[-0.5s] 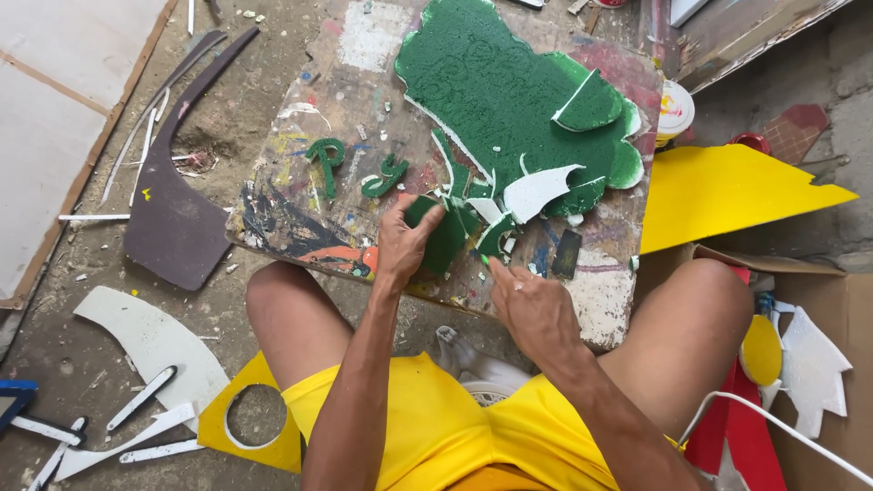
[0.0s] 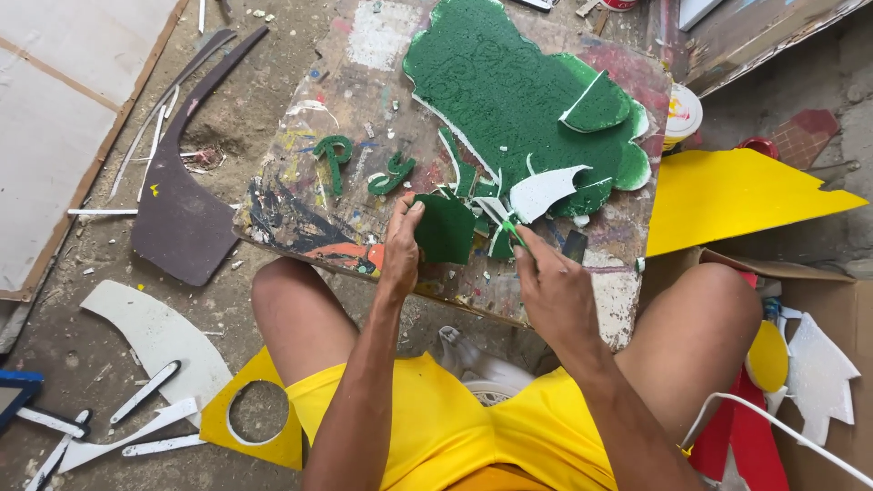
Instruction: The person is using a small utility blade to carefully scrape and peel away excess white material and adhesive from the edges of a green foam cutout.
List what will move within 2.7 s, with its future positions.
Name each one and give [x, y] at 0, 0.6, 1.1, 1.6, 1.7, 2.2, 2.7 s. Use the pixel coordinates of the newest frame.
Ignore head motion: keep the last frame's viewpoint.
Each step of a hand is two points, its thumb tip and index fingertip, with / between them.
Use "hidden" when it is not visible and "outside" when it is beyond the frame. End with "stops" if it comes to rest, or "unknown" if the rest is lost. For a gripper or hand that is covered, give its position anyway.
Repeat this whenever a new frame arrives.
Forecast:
green-handled utility knife: [509, 228] [482, 205] [482, 208] [482, 214] [478, 210] [476, 215] [477, 221]
left hand: [417, 202]/[426, 201] [463, 224]/[452, 207] stops
right hand: [525, 253]/[519, 231] [500, 220]/[490, 204] [502, 221]/[487, 208] [503, 227]/[487, 213] [497, 224]/[484, 214] [496, 226]/[484, 215] [497, 231]/[488, 224]

